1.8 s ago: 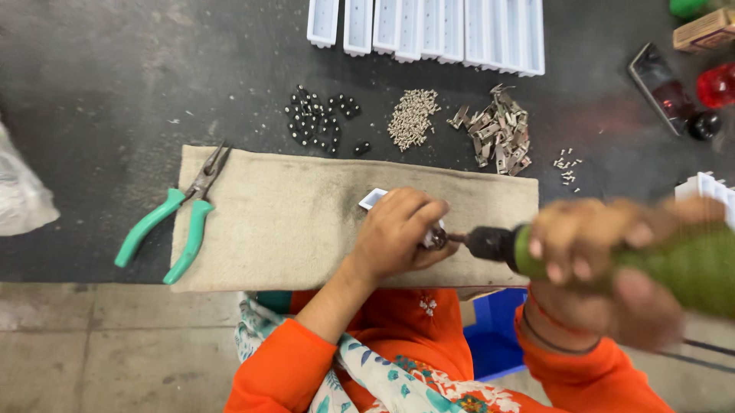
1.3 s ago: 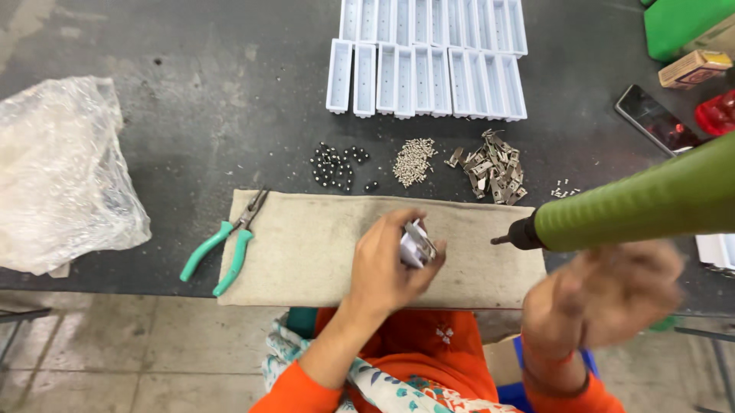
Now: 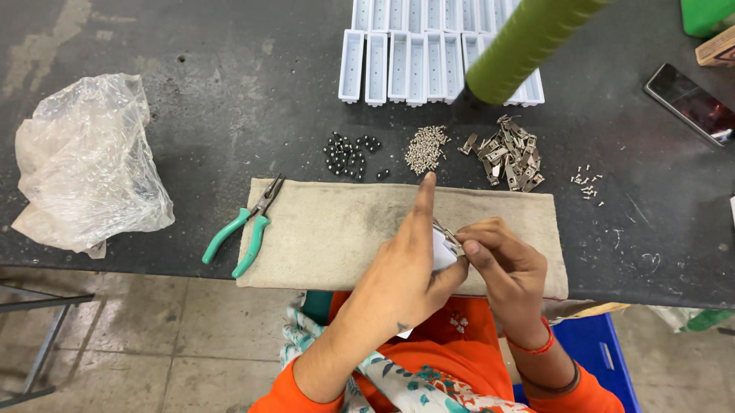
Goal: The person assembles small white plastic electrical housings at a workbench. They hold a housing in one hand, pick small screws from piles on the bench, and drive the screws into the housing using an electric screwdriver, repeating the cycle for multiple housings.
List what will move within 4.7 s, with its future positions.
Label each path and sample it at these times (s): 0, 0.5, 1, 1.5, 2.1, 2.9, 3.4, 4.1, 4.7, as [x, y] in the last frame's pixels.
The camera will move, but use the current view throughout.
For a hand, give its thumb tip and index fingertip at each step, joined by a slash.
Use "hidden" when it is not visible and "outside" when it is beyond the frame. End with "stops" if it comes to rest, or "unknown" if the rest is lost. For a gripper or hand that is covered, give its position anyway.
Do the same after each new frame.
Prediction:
white plastic housing: [442, 252] [419, 236] [452, 284] [405, 214] [411, 221] [414, 221] [413, 219] [399, 226] [397, 223]
green electric screwdriver: [523, 48] [523, 48] [523, 48] [523, 48] [631, 177] [608, 150] [573, 74] stops
left hand: [461, 267]/[420, 177] [446, 248]/[390, 170] [419, 298]/[411, 255] [435, 225]/[417, 196] [435, 229]/[415, 203] [434, 228]/[419, 199] [439, 225]/[416, 200] [427, 230]/[408, 207] [423, 230]/[406, 204]
right hand: [468, 247]/[459, 240] [445, 290]/[450, 248] [484, 307]/[475, 280] [589, 112]/[649, 49] [515, 194]/[524, 176] [478, 188]/[497, 170] [581, 135]/[546, 129] [448, 152]/[456, 146] [442, 160]/[438, 159]

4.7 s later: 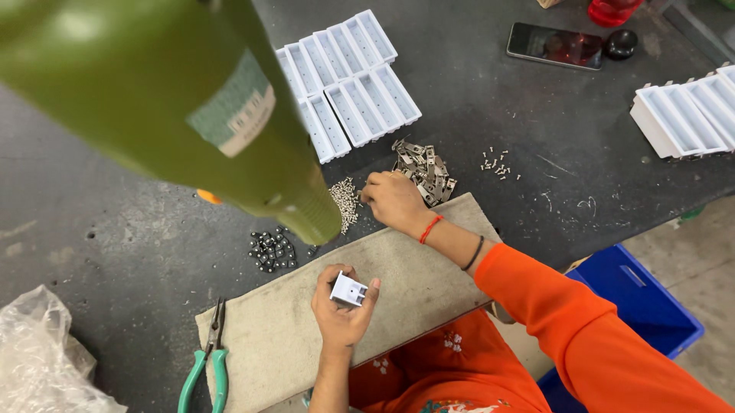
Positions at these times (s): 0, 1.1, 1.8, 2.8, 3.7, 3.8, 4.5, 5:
metal contact clip: hidden hidden [405, 256] [394, 273] [356, 300] [355, 301] [360, 295] [348, 300]
left hand: [376, 283]/[348, 269] [376, 284]/[348, 272] [375, 284]/[347, 271] [377, 284]/[351, 274] [374, 300]/[342, 262] [374, 299]/[326, 266] [378, 284]/[355, 271] [370, 288]/[345, 273]
right hand: [371, 201]/[367, 202] [386, 213]/[382, 205] [405, 264]/[405, 256] [400, 291]/[397, 269] [369, 312]/[361, 295] [368, 313]/[360, 296] [385, 210]/[381, 202] [362, 206]/[354, 177]

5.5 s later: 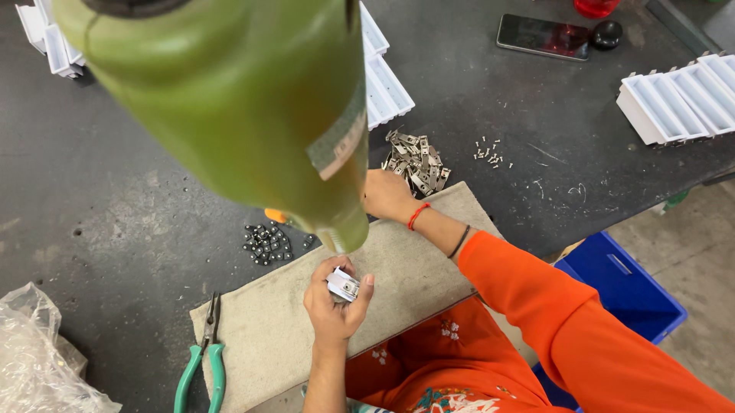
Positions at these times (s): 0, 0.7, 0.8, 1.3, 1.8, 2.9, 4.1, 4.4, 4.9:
white plastic housing: [343, 286] [356, 281] [358, 281] [360, 282] [362, 279] [365, 273] [349, 279] [348, 280] [357, 263]
green electric screwdriver: [253, 103] [253, 103] [253, 103] [253, 103] [253, 103] [521, 177] [494, 235] [483, 251] [490, 160]
metal contact clip: [348, 287] [362, 283] [364, 282] [364, 284] [366, 278] [371, 274] [373, 278] [375, 278] [361, 261]
small silver screw: hidden [377, 229] [376, 255] [371, 267] [366, 279] [373, 273] [375, 276] [376, 277] hidden
left hand: [370, 275]/[342, 259] [385, 270]/[353, 256] [386, 269]/[353, 255] [387, 278]/[353, 254] [388, 274]/[350, 252] [391, 268]/[353, 250] [393, 269]/[357, 254] [394, 267]/[360, 255] [382, 257]/[327, 229]
right hand: [354, 195]/[361, 191] [383, 231]/[381, 224] [387, 257]/[381, 248] [380, 285]/[366, 281] [373, 278]/[372, 268] [437, 236]/[438, 220] [455, 264]/[429, 237] [457, 290]/[437, 257] [468, 217]/[413, 168]

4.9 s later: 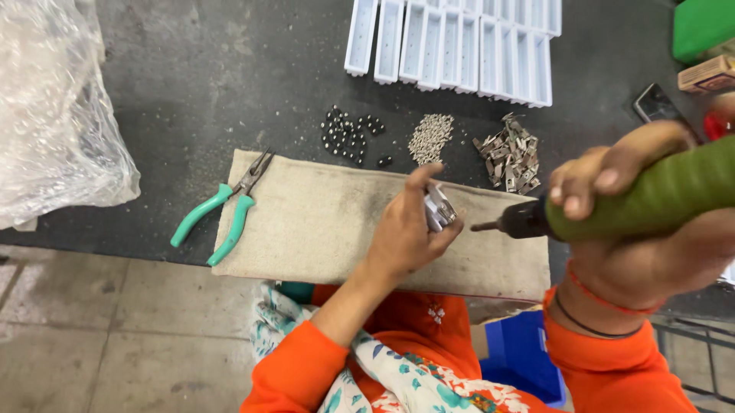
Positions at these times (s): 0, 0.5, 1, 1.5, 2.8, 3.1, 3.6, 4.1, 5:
white plastic housing: [438, 209] [474, 247] [448, 208] [435, 225] [437, 225] [436, 222] [434, 227] [408, 231] [398, 235]
green electric screwdriver: [649, 195] [729, 234] outside [693, 212] [669, 208] [690, 180] [685, 67] stops
metal contact clip: [443, 209] [481, 232] [456, 206] [442, 227] [444, 228] [443, 226] [440, 230] hidden hidden
left hand: [463, 218]/[434, 160] [492, 249]/[460, 166] [476, 215]/[467, 167] [464, 231]/[446, 197] [465, 232]/[449, 200] [464, 228]/[447, 195] [457, 235]/[445, 198] [433, 238]/[422, 199] [428, 247]/[404, 195]
right hand: outside/[672, 154] outside outside outside/[666, 192] outside/[648, 188] outside/[678, 135] [463, 244]/[468, 233] [439, 242]/[446, 238] [426, 240]/[429, 231]

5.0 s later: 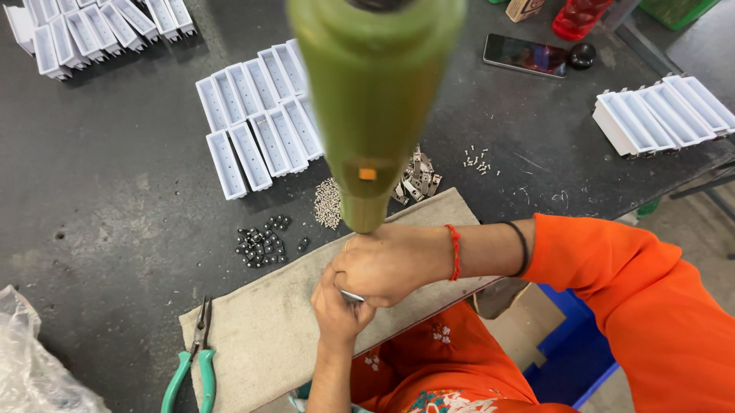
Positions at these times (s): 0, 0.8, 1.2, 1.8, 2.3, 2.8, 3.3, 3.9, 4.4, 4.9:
white plastic housing: [350, 296] [344, 286] [378, 263] [359, 273] [361, 286] [362, 284] [362, 281] [355, 284] [360, 282] [364, 277]
metal contact clip: hidden hidden [384, 266] [365, 276] [367, 287] [368, 286] [368, 283] [361, 286] [366, 284] [368, 277]
small silver screw: hidden hidden hidden hidden hidden hidden [353, 212] [397, 239] [395, 262] [382, 269]
left hand: [382, 288]/[335, 260] [367, 280]/[346, 262] [401, 260]/[371, 234] [384, 267]/[353, 249] [388, 277]/[352, 262] [392, 277]/[354, 260] [389, 276]/[352, 257] [385, 277]/[350, 259] [389, 276]/[352, 257] [394, 275]/[357, 253]
right hand: [366, 290]/[364, 281] [353, 290]/[351, 276] [401, 227]/[389, 233] [515, 138]/[497, 141] [456, 182]/[447, 180] [427, 206]/[419, 207] [355, 215]/[356, 208] [402, 241]/[402, 237] [404, 267]/[399, 257] [383, 284]/[373, 277]

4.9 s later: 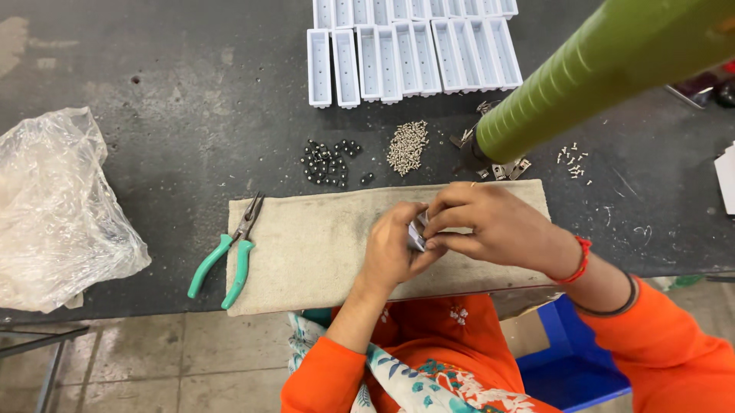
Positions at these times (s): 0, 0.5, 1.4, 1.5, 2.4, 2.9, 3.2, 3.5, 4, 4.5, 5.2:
white plastic housing: [417, 233] [420, 233] [394, 232] [392, 233] [388, 229] [388, 231] [387, 231] [391, 230] [397, 230] [402, 230] [419, 226]
green electric screwdriver: [597, 63] [597, 63] [597, 63] [597, 63] outside outside [502, 33] [573, 97] [642, 117] [680, 132] [660, 178]
metal contact clip: [421, 234] [425, 236] [399, 237] [397, 237] [392, 234] [392, 234] [392, 235] [396, 233] [402, 233] [406, 233] [427, 228]
small silver screw: [440, 232] [427, 233] [400, 236] [397, 236] [392, 233] [392, 234] [392, 235] [396, 233] [402, 233] [406, 232] [427, 226]
left hand: [446, 242]/[421, 207] [446, 239]/[420, 204] [420, 237]/[398, 207] [419, 236]/[396, 208] [413, 235]/[388, 205] [414, 234]/[390, 206] [412, 234]/[386, 203] [416, 234]/[390, 206] [421, 233]/[398, 203] [428, 233]/[406, 208] [448, 229]/[422, 201]
right hand: [440, 246]/[433, 236] [434, 236]/[436, 225] [466, 206]/[472, 210] [556, 186]/[564, 178] [593, 134]/outside [600, 150]/[581, 4] [461, 175]/[487, 82] [464, 180]/[481, 165] [473, 197]/[497, 148] [482, 203]/[515, 150] [568, 211]/[574, 175]

